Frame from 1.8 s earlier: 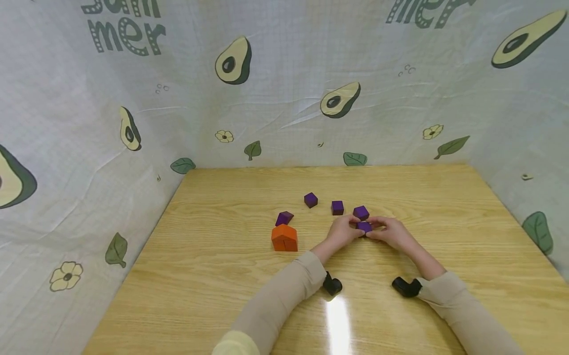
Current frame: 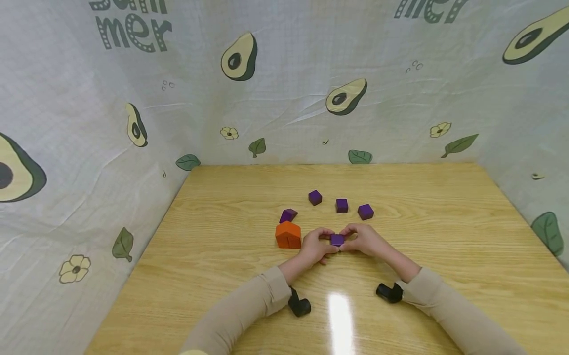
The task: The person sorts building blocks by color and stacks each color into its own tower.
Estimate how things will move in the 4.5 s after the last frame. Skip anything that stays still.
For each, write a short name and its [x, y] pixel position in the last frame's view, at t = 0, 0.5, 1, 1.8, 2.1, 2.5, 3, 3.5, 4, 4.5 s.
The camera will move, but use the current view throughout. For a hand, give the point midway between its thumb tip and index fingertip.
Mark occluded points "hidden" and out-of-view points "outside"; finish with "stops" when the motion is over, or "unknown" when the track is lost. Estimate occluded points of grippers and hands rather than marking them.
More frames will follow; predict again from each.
purple cube: [365, 212] [365, 212] [365, 211] [361, 224] [359, 231] [355, 239] [351, 243] stops
right hand: [344, 244] [345, 246] [370, 212] [367, 224] [366, 233] [361, 240] [356, 245] stops

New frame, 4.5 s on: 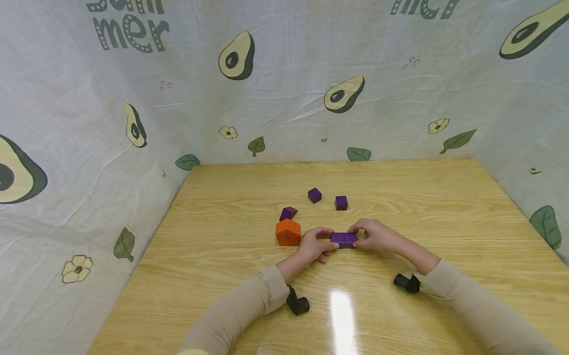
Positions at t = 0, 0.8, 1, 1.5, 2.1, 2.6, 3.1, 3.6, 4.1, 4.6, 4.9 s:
purple cube: [341, 202] [341, 202] [341, 203] [341, 203] [344, 214] [342, 227] [338, 233] stops
right hand: [356, 241] [351, 202] [348, 200] [347, 201] [350, 213] [347, 228] [345, 234] stops

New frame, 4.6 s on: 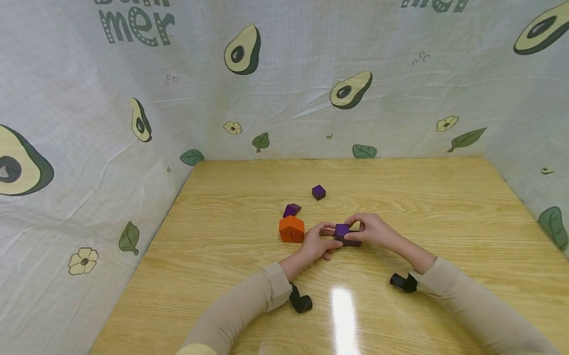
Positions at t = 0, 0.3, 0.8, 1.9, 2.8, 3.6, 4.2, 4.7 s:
purple cube: [318, 192] [318, 192] [318, 192] [319, 192] [330, 186] [359, 217] [357, 231] [356, 233]
right hand: [349, 233] [349, 234] [350, 224] [324, 188] [336, 184] [366, 219] [365, 234] [363, 237]

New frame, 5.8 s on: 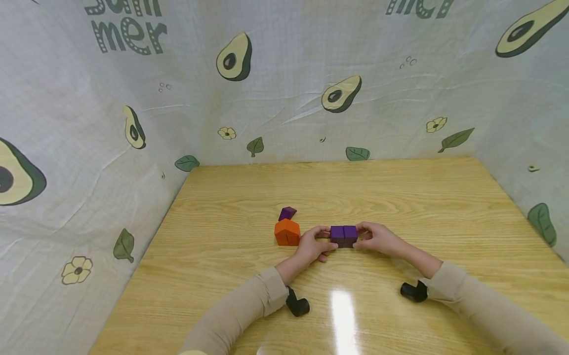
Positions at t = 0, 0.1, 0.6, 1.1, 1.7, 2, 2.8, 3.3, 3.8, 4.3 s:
left hand: [338, 239] [338, 239] [338, 240] [338, 240] [331, 223] [305, 194] [288, 201] [288, 204] stops

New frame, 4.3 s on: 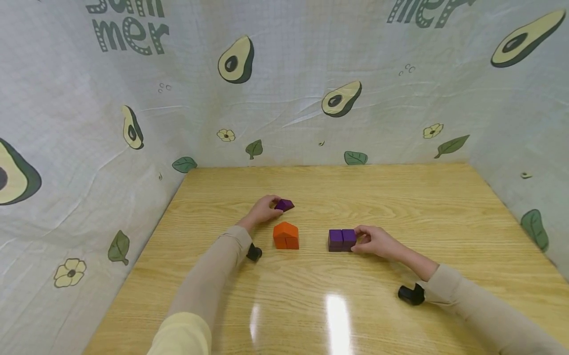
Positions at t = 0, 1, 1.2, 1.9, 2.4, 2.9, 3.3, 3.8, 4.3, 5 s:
purple triangular block: [284, 205] [281, 205] [280, 202] [280, 185] [294, 186] [317, 199] [332, 215] [340, 229] [342, 232] [343, 233]
left hand: [283, 207] [279, 206] [278, 204] [277, 186] [292, 189] [316, 202] [332, 217] [341, 230] [343, 234] [343, 235]

